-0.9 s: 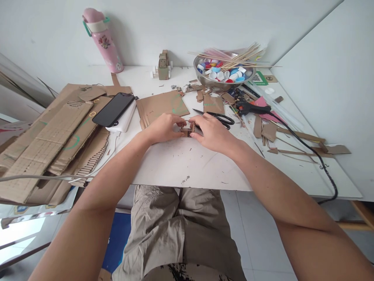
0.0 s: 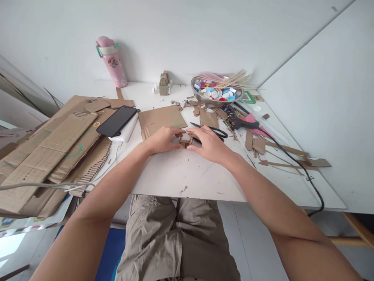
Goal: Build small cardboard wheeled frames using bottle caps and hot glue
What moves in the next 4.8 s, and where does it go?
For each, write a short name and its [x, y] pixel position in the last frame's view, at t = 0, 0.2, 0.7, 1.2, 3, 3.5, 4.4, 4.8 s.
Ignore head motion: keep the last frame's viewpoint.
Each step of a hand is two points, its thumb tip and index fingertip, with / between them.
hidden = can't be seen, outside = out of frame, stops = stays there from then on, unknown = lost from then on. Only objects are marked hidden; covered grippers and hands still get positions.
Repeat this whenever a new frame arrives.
black hot glue gun: [237, 122] [237, 122] [237, 122] [237, 122] [237, 122] [246, 116] [265, 102] [248, 107]
tiny cardboard piece: hidden hidden [185, 104] [184, 103] [168, 113] stops
left hand: [180, 147]/[186, 136] [180, 148]/[187, 134] [184, 132]/[182, 126] [175, 122]/[176, 121] [166, 111]/[160, 113] [164, 113]/[159, 116] stops
right hand: [184, 145]/[179, 134] [189, 131]/[186, 120] [184, 105]/[180, 107] [181, 104]/[177, 103] [247, 120]/[246, 114] unknown

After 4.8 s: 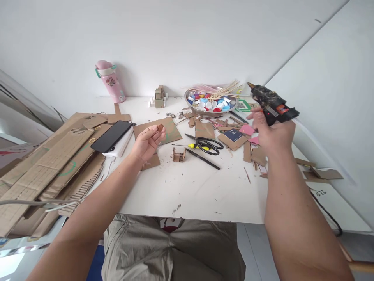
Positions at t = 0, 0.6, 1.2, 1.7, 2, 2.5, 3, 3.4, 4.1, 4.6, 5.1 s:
black hot glue gun: [239, 119] [204, 131] [197, 138] [196, 139] [196, 139] [195, 139] [196, 140] [213, 126] [199, 134] [203, 131] [204, 130]
tiny cardboard piece: [160, 127] [166, 129] [171, 130] [171, 129] [171, 129] [171, 130] [170, 130] [178, 152] hidden hidden hidden
left hand: [157, 127]/[152, 129] [163, 130]/[158, 129] [167, 132]/[165, 130] [168, 131]/[165, 130] [167, 131]/[163, 131] [167, 131]/[164, 131] [166, 131]/[164, 130] [178, 152]/[171, 146] [176, 153]/[178, 161] [176, 154]/[176, 155] [176, 155]/[179, 146]

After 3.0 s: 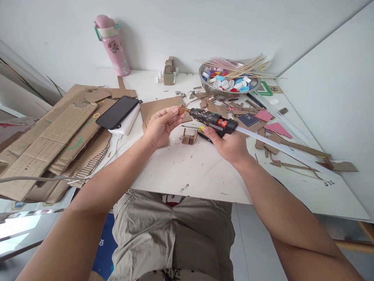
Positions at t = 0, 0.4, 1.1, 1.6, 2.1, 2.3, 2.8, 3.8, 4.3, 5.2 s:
black hot glue gun: [213, 121] [234, 106] [215, 114] [220, 111] [222, 110] [222, 110] [233, 107] [249, 123] [255, 129] [255, 129]
tiny cardboard piece: [181, 109] [190, 134] hidden hidden hidden hidden hidden hidden hidden hidden
left hand: [177, 110]/[175, 109] [190, 134]/[184, 127] [186, 135]/[187, 144] [185, 136]/[185, 137] [185, 138]/[188, 129] [184, 137]/[188, 129] [185, 135]/[189, 129] [180, 142]/[187, 129] [181, 139]/[186, 125] [180, 140]/[186, 124]
right hand: [199, 126]/[203, 130] [221, 107]/[212, 124] [206, 119]/[201, 126] [209, 115]/[201, 124] [210, 116]/[202, 123] [211, 116]/[202, 124] [222, 111]/[210, 122] unknown

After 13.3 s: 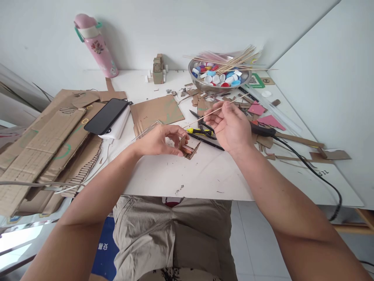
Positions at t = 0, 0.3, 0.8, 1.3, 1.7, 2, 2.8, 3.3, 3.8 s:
small cardboard frame: [189, 148] [191, 150] [190, 148] [188, 140] [186, 129] [174, 115] [175, 116] [179, 119] [181, 121]
wooden skewer: [215, 110] [214, 108] [209, 111] [211, 94] [243, 100] [255, 104] [250, 108] [226, 115] [218, 117]
left hand: [189, 159]/[185, 144] [190, 161]/[188, 145] [191, 163]/[188, 145] [191, 155]/[187, 137] [188, 143]/[182, 127] [178, 126]/[171, 117] [179, 126]/[170, 114] [182, 128]/[171, 116] [185, 131]/[173, 118]
right hand: [217, 94]/[212, 110] [185, 125]/[188, 131] [198, 112]/[214, 123] [202, 107]/[201, 110] [241, 87]/[227, 104] [248, 97]/[227, 110] [228, 97]/[220, 113] [205, 107]/[201, 117] [195, 106]/[201, 117]

